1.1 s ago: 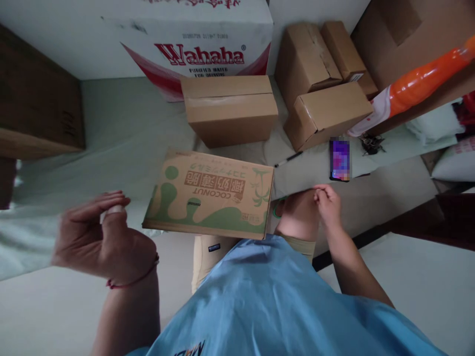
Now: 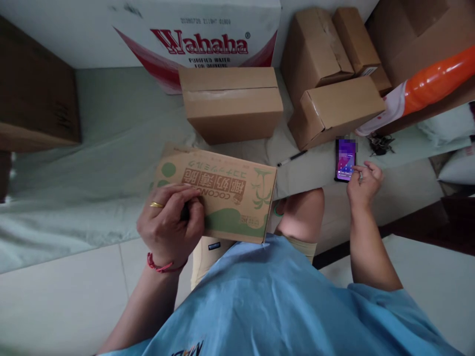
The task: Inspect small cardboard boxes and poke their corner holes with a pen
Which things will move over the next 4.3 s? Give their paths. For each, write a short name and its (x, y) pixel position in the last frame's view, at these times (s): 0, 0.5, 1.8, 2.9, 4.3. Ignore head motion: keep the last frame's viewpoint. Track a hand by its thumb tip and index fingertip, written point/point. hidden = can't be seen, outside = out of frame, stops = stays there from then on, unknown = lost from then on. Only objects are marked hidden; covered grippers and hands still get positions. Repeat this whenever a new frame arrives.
green-printed coconut cardboard box: (217, 194) (217, 194) (217, 194) (251, 209) (271, 191)
left hand: (195, 200)/(205, 197) (196, 201)/(205, 197) (195, 199)/(204, 194) (207, 279)/(220, 256) (235, 266)/(242, 270)
right hand: (355, 173)/(350, 168) (353, 188)/(347, 182) (348, 165)/(346, 158) (309, 190)/(302, 187) (330, 199)/(328, 186)

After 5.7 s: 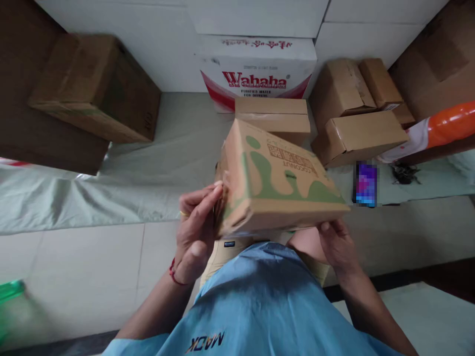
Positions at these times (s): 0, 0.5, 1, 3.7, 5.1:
green-printed coconut cardboard box: (276, 180) (283, 201) (292, 214) (279, 175) (267, 173)
black and clear pen: (314, 171) (314, 171) (314, 171) hidden (385, 144)
left hand: (200, 243)/(218, 193) (241, 227)/(228, 216) (231, 219)/(237, 214) (296, 193)/(301, 177) (307, 186)/(316, 169)
right hand: (321, 220)/(318, 210) (350, 218)/(333, 198) (376, 213)/(340, 203) unknown

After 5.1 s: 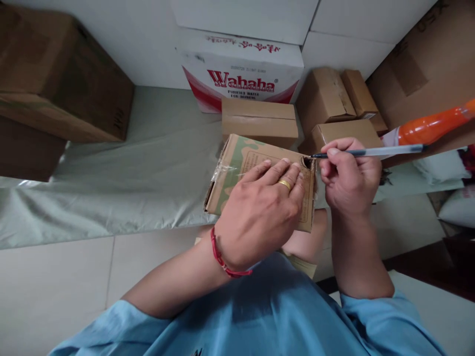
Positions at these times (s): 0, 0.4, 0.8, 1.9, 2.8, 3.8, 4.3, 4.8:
right hand: (328, 145)/(325, 154) (326, 138)/(314, 157) (318, 140)/(313, 157) (325, 142)/(313, 160) (336, 153)/(323, 167) (318, 179)/(314, 176) (333, 186)/(350, 182) (335, 191)/(357, 192)

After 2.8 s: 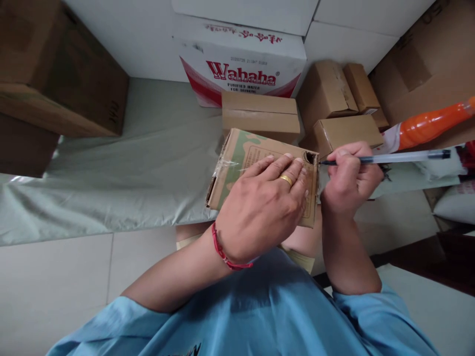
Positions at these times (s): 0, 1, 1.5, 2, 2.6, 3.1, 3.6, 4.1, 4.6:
green-printed coconut cardboard box: (261, 175) (261, 175) (263, 177) (262, 178) (264, 176) (265, 178) (264, 180) (263, 178) (272, 179)
black and clear pen: (384, 158) (319, 178) (311, 175) stops
black smartphone: hidden (357, 185) (356, 177) (351, 187) (410, 222) hidden hidden (366, 201) (356, 191)
left hand: (305, 190)/(310, 171) (308, 193)/(309, 173) (307, 193)/(310, 173) (307, 195)/(311, 174) (286, 217)/(313, 178) (311, 202)/(313, 178) (307, 199)/(305, 189) (312, 203)/(304, 194) (315, 212)/(308, 195)
right hand: (340, 148)/(326, 162) (318, 175)/(314, 172) (333, 182)/(350, 178) (334, 187)/(356, 188) (343, 206)/(355, 189) (314, 191)/(356, 172) (309, 190)/(352, 174) (310, 190)/(352, 173) (332, 191)/(357, 187)

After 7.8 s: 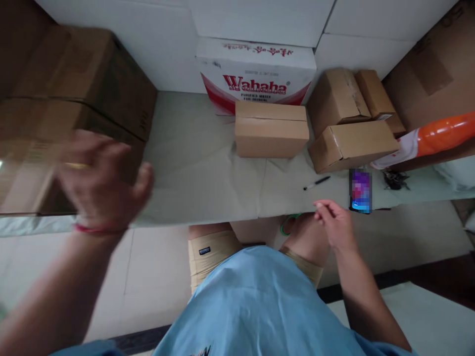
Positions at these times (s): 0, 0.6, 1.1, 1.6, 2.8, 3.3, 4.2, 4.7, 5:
small plain cardboard box: (353, 144) (344, 145) (343, 150) (251, 267) (243, 231) (231, 252) (278, 270) (263, 227) (265, 233)
left hand: (180, 184)/(163, 162) (208, 186)/(201, 174) (208, 186)/(202, 175) (215, 261)/(214, 203) (210, 240)/(222, 230) (198, 273)/(207, 242) (253, 294)/(260, 294) (224, 213)/(235, 208) (214, 203)/(237, 220)
right hand: (318, 202)/(314, 204) (346, 162)/(331, 127) (349, 167)/(358, 118) (273, 280)/(268, 203) (294, 281)/(286, 246) (299, 263)/(288, 235) (337, 242)/(317, 230) (316, 286)/(310, 235) (304, 280)/(315, 248)

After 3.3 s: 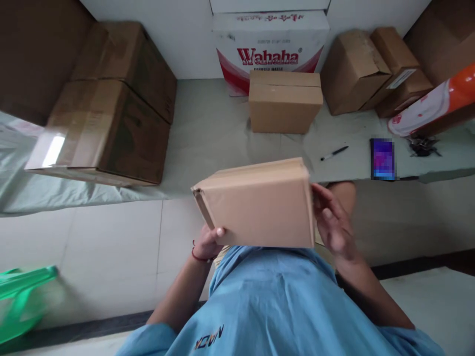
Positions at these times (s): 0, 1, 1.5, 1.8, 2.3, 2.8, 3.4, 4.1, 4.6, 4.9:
small plain cardboard box: (256, 204) (302, 220) (287, 171) (290, 174) (314, 177) (298, 184) (277, 171) (296, 168) (286, 176) (287, 172)
left hand: (226, 227)/(230, 207) (279, 243)/(288, 233) (246, 169)/(255, 172) (236, 163)/(258, 182) (292, 244)/(296, 201) (254, 187)/(244, 156) (247, 192)/(234, 166) (261, 208)/(250, 186) (261, 196)/(248, 196) (270, 194)/(270, 182)
right hand: (324, 210)/(310, 188) (361, 201)/(338, 193) (344, 224)/(334, 181) (331, 217)/(342, 177) (368, 185)/(367, 174) (351, 217)/(349, 187) (335, 199)/(318, 184) (323, 209)/(327, 194) (320, 197)/(319, 184) (337, 170)/(330, 162)

